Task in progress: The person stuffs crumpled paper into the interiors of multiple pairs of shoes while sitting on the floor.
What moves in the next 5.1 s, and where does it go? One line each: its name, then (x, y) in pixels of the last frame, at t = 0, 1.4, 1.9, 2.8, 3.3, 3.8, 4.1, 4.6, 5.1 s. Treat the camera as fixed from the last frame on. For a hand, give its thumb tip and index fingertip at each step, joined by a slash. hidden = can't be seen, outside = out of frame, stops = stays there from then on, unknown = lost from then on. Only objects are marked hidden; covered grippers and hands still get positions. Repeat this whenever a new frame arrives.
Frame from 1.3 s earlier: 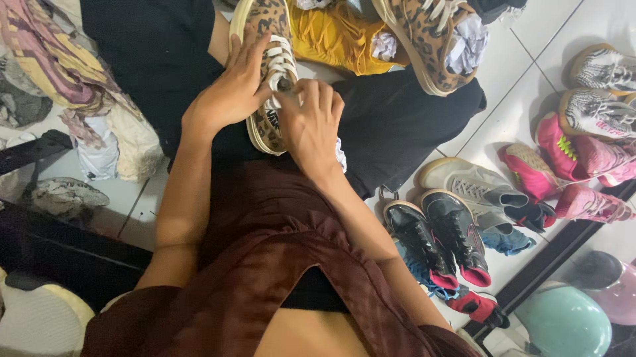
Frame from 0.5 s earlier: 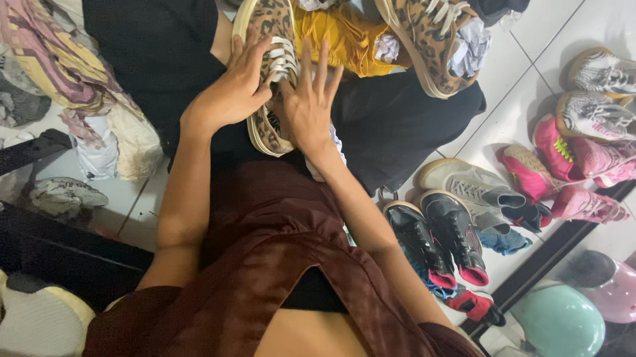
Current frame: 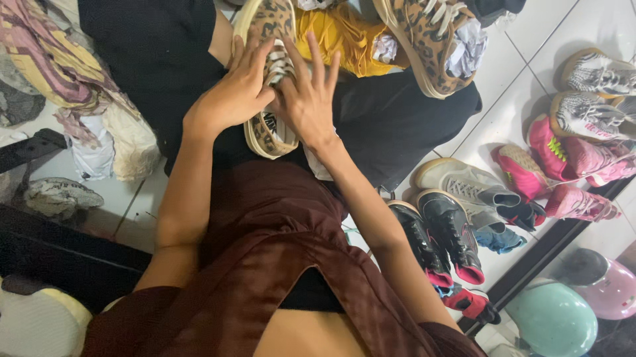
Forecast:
leopard-print sneaker: (272, 67) (289, 66) (290, 67) (290, 66) stops
crumpled white paper wad: (320, 167) (320, 167) (320, 167) (368, 149) (302, 118) (307, 117) (304, 114) (308, 115) (308, 122)
left hand: (267, 88)/(274, 44) (299, 78)/(301, 86) (300, 77)/(300, 89) (303, 83)/(300, 77) (306, 76)/(306, 71) (301, 74)/(296, 70) stops
right hand: (279, 81)/(289, 94) (311, 98)/(313, 70) (308, 72)/(311, 54) (359, 165)/(358, 136) (292, 130)/(305, 104) (302, 144)/(315, 105) (289, 131)/(310, 104) (294, 117)/(321, 112) (318, 102)/(326, 128)

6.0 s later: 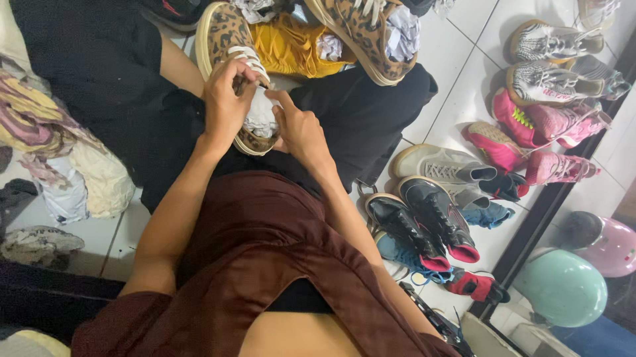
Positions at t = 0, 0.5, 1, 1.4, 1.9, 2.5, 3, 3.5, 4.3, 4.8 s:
leopard-print sneaker: (364, 23) (364, 23) (364, 23) (364, 23) (364, 23) (359, 11) (324, 56) (286, 81) (279, 76) (283, 75)
crumpled white paper wad: (260, 114) (263, 119) (254, 109) (256, 114) (262, 114) (260, 113) (258, 111) (254, 115) (239, 124) (243, 120)
left hand: (253, 81)/(249, 80) (256, 86)/(249, 86) (249, 82)/(244, 82) (253, 83)/(248, 83) (259, 93)/(237, 58) (276, 126)/(223, 64) (269, 111)/(221, 61) (238, 97)/(207, 56) (213, 110)/(205, 67) (205, 95)/(193, 55)
right hand: (277, 110)/(269, 96) (268, 142)/(270, 102) (247, 129)/(268, 97) (255, 160)/(269, 108) (276, 134)/(278, 109) (355, 54)/outside (325, 111)/(373, 70) (296, 120)/(326, 92) (265, 141)/(303, 100) (268, 141)/(299, 103)

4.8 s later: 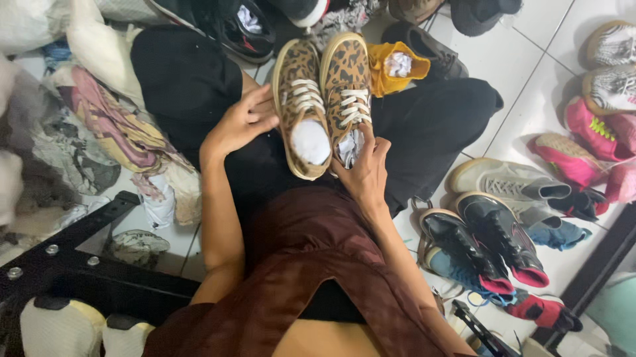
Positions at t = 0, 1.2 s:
left hand: (279, 122)/(270, 85) (256, 98)/(275, 87)

